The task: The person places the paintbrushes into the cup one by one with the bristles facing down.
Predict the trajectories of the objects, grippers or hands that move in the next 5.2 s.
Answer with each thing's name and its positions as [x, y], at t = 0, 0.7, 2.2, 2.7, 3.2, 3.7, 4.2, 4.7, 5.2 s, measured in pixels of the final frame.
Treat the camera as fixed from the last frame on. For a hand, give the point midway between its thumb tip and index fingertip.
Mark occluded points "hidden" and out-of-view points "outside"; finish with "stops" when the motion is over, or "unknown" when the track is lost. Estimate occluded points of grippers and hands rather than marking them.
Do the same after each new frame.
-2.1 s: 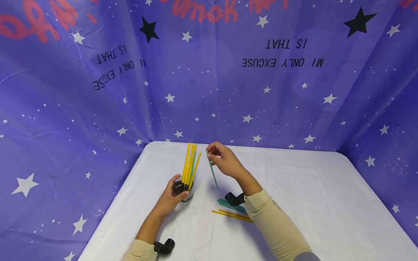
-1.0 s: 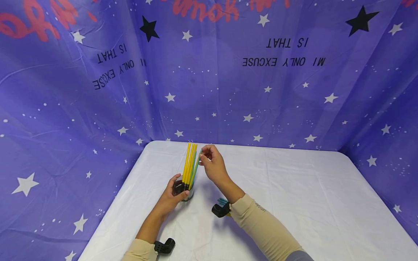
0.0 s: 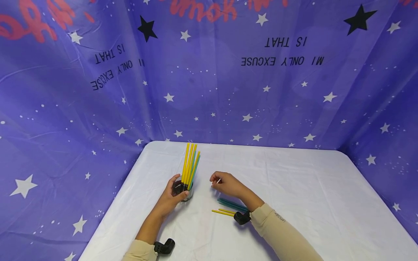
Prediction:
teal paintbrush: [233, 204] [235, 206] [224, 182] [208, 168] [199, 161] [196, 168] stops
right hand: [211, 185] [224, 201] [215, 166] [210, 147] [206, 143] [200, 155] [200, 164] [212, 185] [220, 198]

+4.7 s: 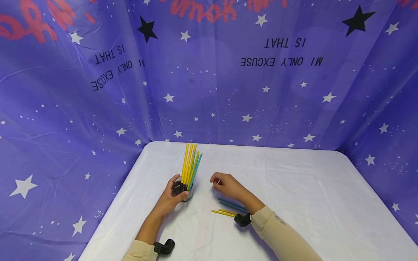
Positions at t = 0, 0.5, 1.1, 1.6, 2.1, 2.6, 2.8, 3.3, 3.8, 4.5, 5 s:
teal paintbrush: [233, 205] [233, 205] [235, 205] [233, 193] [222, 182] [212, 169] [208, 163] [198, 169] stops
right hand: [212, 185] [220, 198] [221, 197] [217, 180] [217, 163] [219, 149] [218, 145] [204, 155] [198, 163] [209, 188] [220, 202]

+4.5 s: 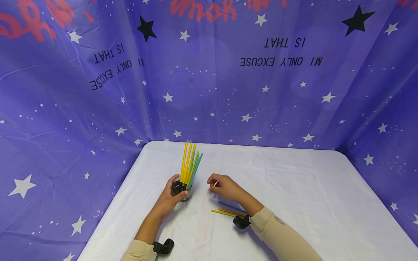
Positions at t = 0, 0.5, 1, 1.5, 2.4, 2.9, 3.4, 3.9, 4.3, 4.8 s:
teal paintbrush: [233, 207] [233, 207] [237, 209] [236, 200] [216, 178] [203, 166] [196, 173] [194, 176] stops
right hand: [209, 188] [219, 202] [222, 204] [218, 191] [213, 158] [214, 148] [200, 160] [198, 167] [203, 180] [218, 199]

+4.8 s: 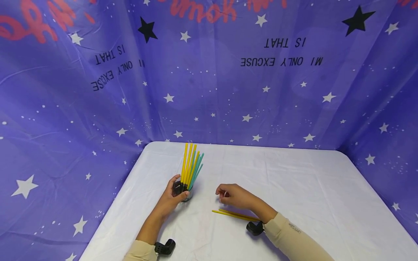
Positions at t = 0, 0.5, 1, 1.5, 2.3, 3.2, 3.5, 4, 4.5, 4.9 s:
yellow paintbrush: [238, 215] [238, 215] [239, 217] [238, 212] [227, 189] [204, 166] [199, 173] [195, 178] stops
right hand: [219, 199] [223, 211] [223, 212] [223, 205] [217, 173] [213, 154] [206, 160] [199, 170] [203, 185] [212, 202]

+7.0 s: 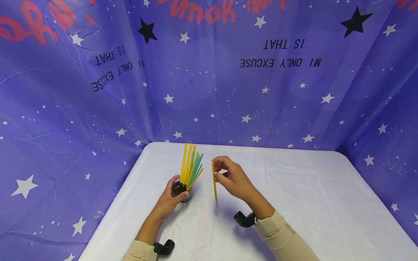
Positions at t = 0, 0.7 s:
yellow paintbrush: [215, 183] [193, 178]
right hand: [212, 169] [202, 166]

